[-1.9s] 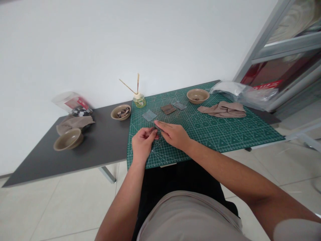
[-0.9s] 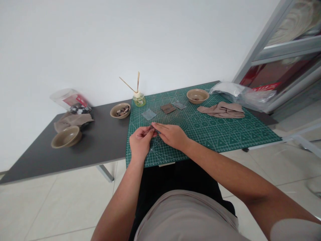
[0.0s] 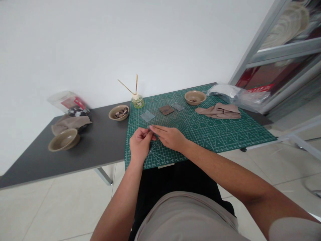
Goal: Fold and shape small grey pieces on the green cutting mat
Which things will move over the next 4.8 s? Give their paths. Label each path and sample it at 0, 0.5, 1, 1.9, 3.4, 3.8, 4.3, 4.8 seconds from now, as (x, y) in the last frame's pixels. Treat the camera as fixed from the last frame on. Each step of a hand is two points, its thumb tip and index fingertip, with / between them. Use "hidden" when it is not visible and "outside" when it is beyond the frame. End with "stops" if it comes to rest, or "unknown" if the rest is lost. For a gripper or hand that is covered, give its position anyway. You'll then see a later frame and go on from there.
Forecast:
small grey folded piece: (151, 132) (155, 134) (157, 135) (155, 137) stops
left hand: (152, 131)/(150, 134) (149, 129)/(145, 128) (152, 132)/(153, 129) (155, 140)/(156, 134) stops
right hand: (159, 135)/(148, 128) (158, 128)/(157, 118) (156, 132)/(156, 130) (158, 137)/(158, 137) stops

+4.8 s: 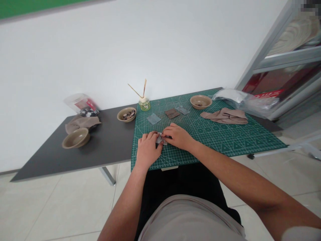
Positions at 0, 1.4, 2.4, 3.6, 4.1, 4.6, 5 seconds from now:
small grey folded piece: (160, 139) (160, 139) (161, 138) (143, 126) stops
small dark piece: (168, 137) (169, 140) (169, 136) (177, 122) (176, 125) (177, 126) (177, 130)
left hand: (161, 142)/(161, 136) (161, 142)/(160, 137) (162, 142)/(161, 137) (140, 130)/(141, 129) (146, 128)/(143, 125) stops
right hand: (163, 138)/(165, 140) (164, 140)/(166, 140) (165, 137)/(166, 138) (171, 124)/(172, 123) (171, 127)/(169, 123) (173, 128)/(169, 125) (172, 131)/(169, 129)

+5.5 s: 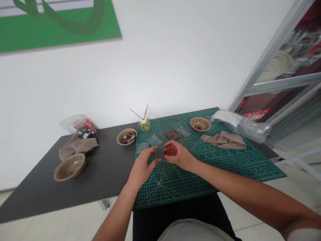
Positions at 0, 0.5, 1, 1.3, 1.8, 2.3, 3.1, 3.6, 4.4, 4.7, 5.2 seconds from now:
small dark piece: (168, 150) (150, 157) stops
wooden stick: (146, 112) (146, 112) (146, 114) (146, 112) (146, 113) (164, 122) (164, 144) (163, 145) (165, 120) (156, 110) (153, 111)
left hand: (157, 158)/(157, 149) (156, 158)/(157, 155) (155, 160)/(157, 157) (154, 160)/(156, 157) (156, 160)/(156, 155) (155, 157)/(153, 153) (154, 157)/(151, 153) (154, 156)/(151, 153) (155, 159)/(153, 155) stops
right hand: (165, 157)/(165, 149) (152, 129)/(156, 124) (144, 114)/(144, 115) (144, 112)/(145, 113) (144, 112)/(145, 115) (167, 115)/(166, 119) (168, 138)/(167, 141) (167, 139)/(167, 141) (168, 115)/(167, 119) (157, 106)/(156, 110) (152, 109)/(152, 111)

